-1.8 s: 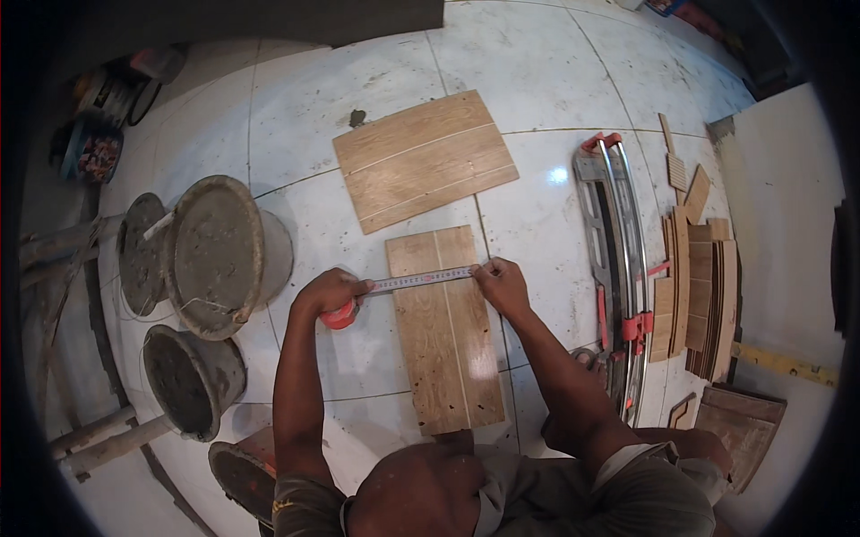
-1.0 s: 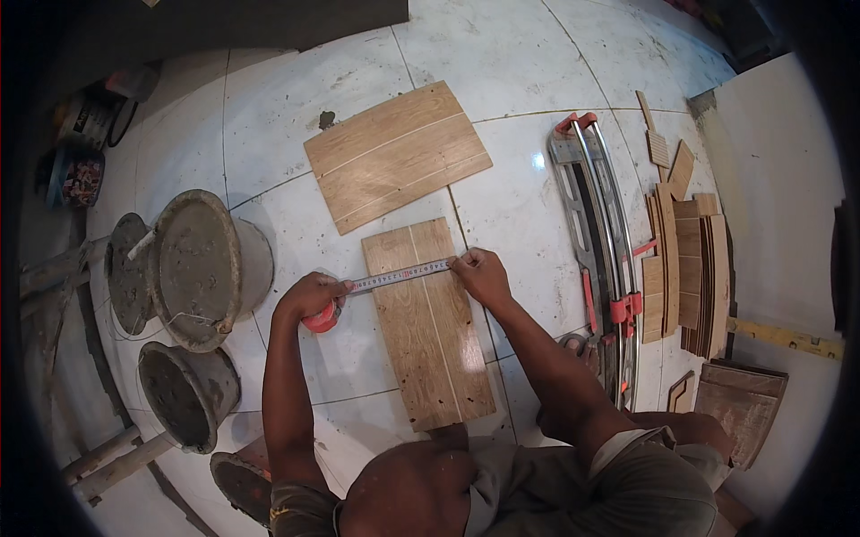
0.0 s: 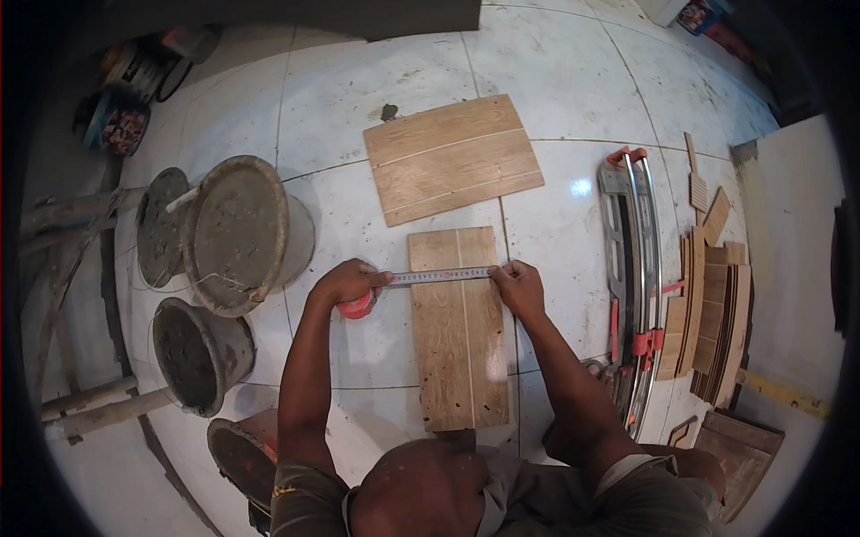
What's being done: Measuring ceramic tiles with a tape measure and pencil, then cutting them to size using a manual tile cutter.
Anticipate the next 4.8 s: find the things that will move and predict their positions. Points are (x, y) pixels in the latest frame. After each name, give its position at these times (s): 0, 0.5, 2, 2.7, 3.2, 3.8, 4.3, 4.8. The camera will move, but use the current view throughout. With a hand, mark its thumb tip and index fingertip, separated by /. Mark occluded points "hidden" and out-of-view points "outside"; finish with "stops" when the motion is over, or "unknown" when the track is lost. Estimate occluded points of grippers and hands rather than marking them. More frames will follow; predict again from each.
narrow wood-look ceramic tile: (458, 329) (458, 329) (458, 329) (458, 327) (477, 294) (483, 308) (486, 313) (492, 314)
red tape measure: (356, 305) (357, 305) (357, 307) (366, 324) (359, 329) (388, 365) (389, 381) (383, 382)
short pencil: (507, 271) (506, 271) (506, 271) hidden hidden hidden (453, 288) (450, 294)
left hand: (392, 278)/(375, 295) (391, 280)/(375, 295) (389, 282)/(377, 295) (394, 295)/(388, 311) (345, 287)/(362, 303) (372, 330)/(386, 345) (373, 343)/(388, 359) (368, 344)/(383, 353)
right hand: (492, 268)/(501, 283) (493, 268)/(501, 281) (493, 268)/(499, 281) (497, 290)/(493, 300) (500, 245)/(501, 252) (444, 281)/(452, 282) (443, 295)/(453, 289) (440, 297)/(455, 294)

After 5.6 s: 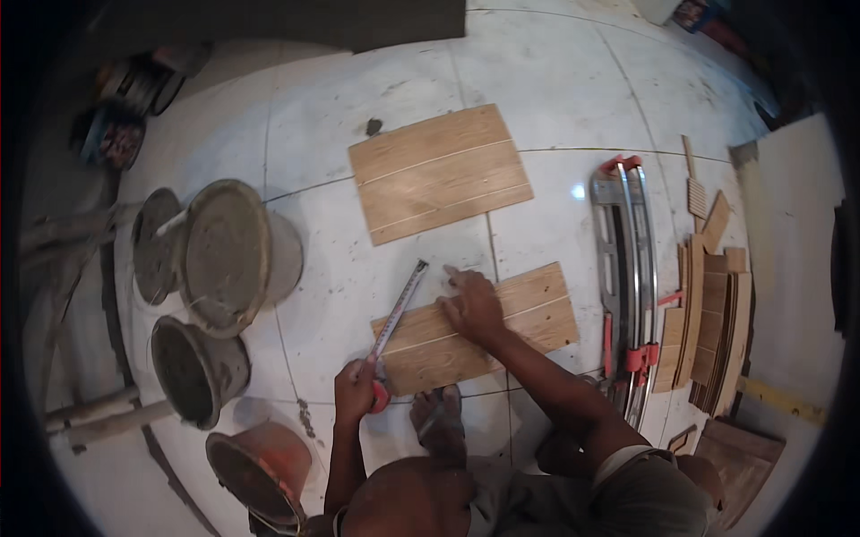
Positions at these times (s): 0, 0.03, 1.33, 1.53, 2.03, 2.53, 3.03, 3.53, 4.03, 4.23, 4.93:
red tape measure: (378, 395) (378, 395) (348, 367) (348, 368) (354, 362) (355, 360) stops
left hand: (372, 359)/(374, 377) (371, 358)/(374, 376) (367, 332)/(351, 350) (364, 334)/(348, 346) (368, 327)/(347, 343) stops
right hand: (442, 301)/(448, 275) (442, 301)/(448, 269) (525, 295)/(521, 284) (527, 296)/(524, 285) (532, 292)/(529, 281) (533, 291)/(530, 281) stops

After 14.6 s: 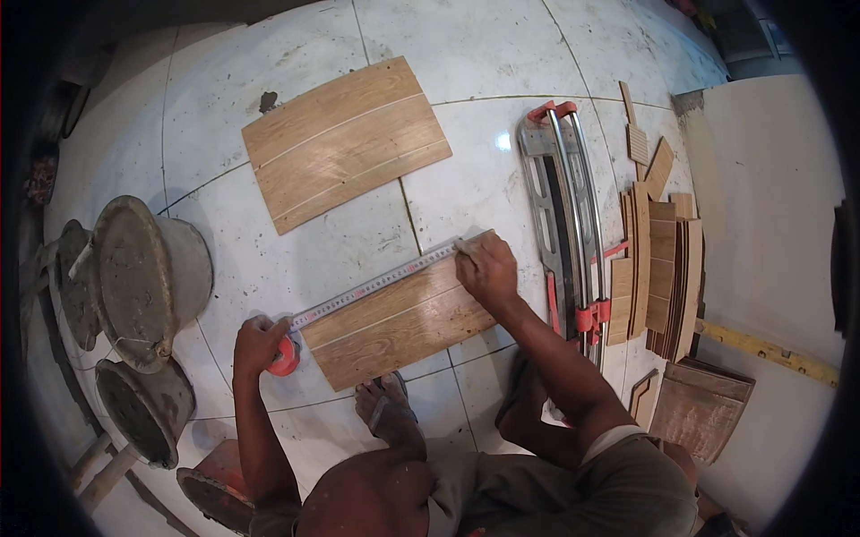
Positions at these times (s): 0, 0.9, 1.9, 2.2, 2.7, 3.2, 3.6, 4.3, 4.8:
red tape measure: (282, 356) (315, 425) stops
short pencil: (465, 252) (508, 329) (505, 326) (505, 326) (503, 332) (501, 328) (502, 327) (503, 324) (498, 312)
left hand: (286, 323)/(276, 340) (334, 395)/(337, 401) (331, 387)/(331, 392) (331, 387)/(329, 390) (325, 389)/(324, 393) stops
right hand: (466, 254)/(463, 245) (512, 340)/(507, 329) (510, 334)/(504, 324) (513, 330)/(505, 323) (506, 338)/(501, 332) (510, 333)/(500, 327) (505, 324)/(500, 320) (505, 325)/(500, 322) (506, 316)/(497, 312)

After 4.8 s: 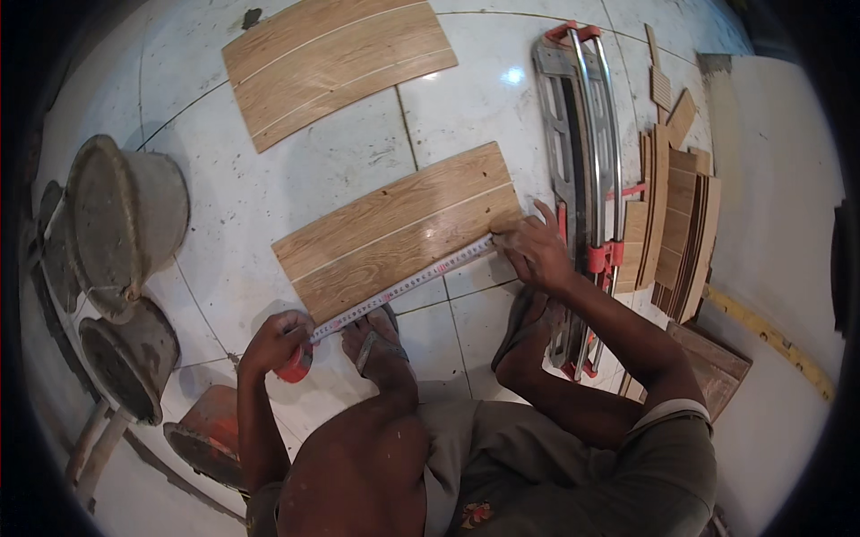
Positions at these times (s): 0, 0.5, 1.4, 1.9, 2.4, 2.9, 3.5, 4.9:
narrow wood-look ceramic tile: (400, 232) (400, 232) (426, 187) (465, 132) (496, 122) stops
red tape measure: (294, 364) (269, 350) (275, 334) (275, 334) (275, 334) hidden hidden hidden
short pencil: (503, 242) (592, 268) hidden hidden hidden hidden hidden hidden
left hand: (308, 329)/(310, 336) (283, 311)/(242, 269) (294, 234)/(304, 237) (356, 151)/(362, 162) (376, 128)/(372, 138) stops
right hand: (510, 248)/(501, 242) (580, 276)/(576, 257) (523, 218)/(509, 221) (583, 207)/(567, 197) (588, 169)/(593, 154) stops

